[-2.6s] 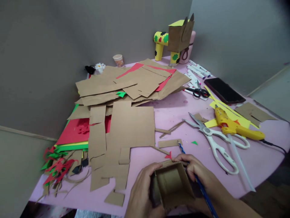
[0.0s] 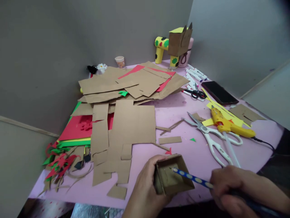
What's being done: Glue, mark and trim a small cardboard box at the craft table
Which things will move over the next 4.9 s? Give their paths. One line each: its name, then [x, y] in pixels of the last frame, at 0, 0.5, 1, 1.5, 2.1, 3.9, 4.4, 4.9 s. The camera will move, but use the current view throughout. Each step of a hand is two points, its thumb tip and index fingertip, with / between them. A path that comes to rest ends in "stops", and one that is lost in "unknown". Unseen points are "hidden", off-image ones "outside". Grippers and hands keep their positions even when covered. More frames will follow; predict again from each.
blue dotted pencil: [217, 188] [192, 181] [181, 178] [183, 178] [190, 178] [200, 171] [203, 179] [198, 182]
right hand: outside/[224, 212] [187, 185]/[191, 192] [182, 181]/[185, 189] [181, 176]/[189, 189] [181, 169]/[190, 185] [187, 163]/[194, 178] [187, 169]/[195, 184] [183, 165]/[188, 181]

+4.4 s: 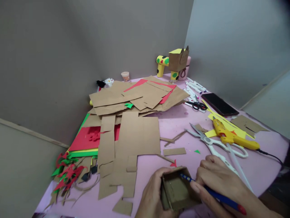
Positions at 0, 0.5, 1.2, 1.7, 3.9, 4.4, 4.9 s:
blue dotted pencil: [211, 193] [206, 195] [204, 194] [201, 205] hidden [199, 188] [202, 184]
right hand: [194, 181]/[203, 197] [190, 177]/[196, 195] [188, 175]/[195, 196] [190, 187]/[197, 210] unknown

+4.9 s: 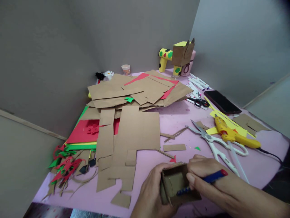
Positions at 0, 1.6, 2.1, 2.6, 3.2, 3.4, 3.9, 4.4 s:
blue dotted pencil: [203, 181] [201, 167] [203, 168] [194, 169] [226, 177] [281, 212] [207, 201] [203, 194]
right hand: [189, 174]/[196, 194] [191, 164]/[203, 184] [183, 201]/[194, 181] [181, 201]/[179, 171] [215, 199]/[202, 171] [276, 214]/[238, 199] [203, 197]/[206, 212] [197, 190]/[203, 208]

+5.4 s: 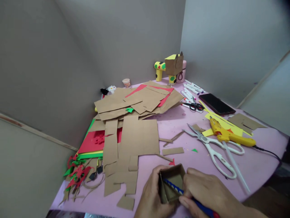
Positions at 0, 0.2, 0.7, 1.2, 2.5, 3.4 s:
small open cardboard box: [172, 183] [173, 184] [175, 185] [175, 184] [175, 184] [140, 150]
blue dotted pencil: [190, 197] [193, 200] [183, 176] [188, 172] hidden [201, 163]
left hand: [179, 197]/[172, 169] [179, 197]/[172, 170] [175, 201]/[171, 170] [173, 200]/[171, 170] [179, 200]/[170, 170] [146, 156]/[131, 142]
right hand: [185, 194]/[188, 207] [188, 193]/[193, 210] [175, 162]/[188, 170] [179, 160]/[192, 168] unknown

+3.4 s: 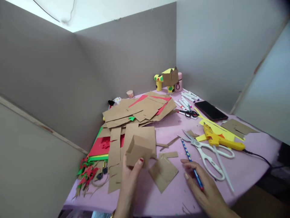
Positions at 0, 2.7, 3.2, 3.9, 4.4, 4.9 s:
small open cardboard box: [138, 152] [182, 117] stops
blue dotted pencil: [192, 165] [209, 118] stops
square cardboard piece: [163, 173] [163, 173] [163, 173] [163, 173] [164, 176] [181, 199]
yellow hot glue gun: [219, 140] [217, 133] [240, 130] [249, 139] stops
right hand: [188, 175]/[185, 168] [227, 139]/[221, 134] [243, 134]/[242, 131] [182, 169]/[180, 171] [175, 166]/[178, 173] [194, 186]/[199, 194]

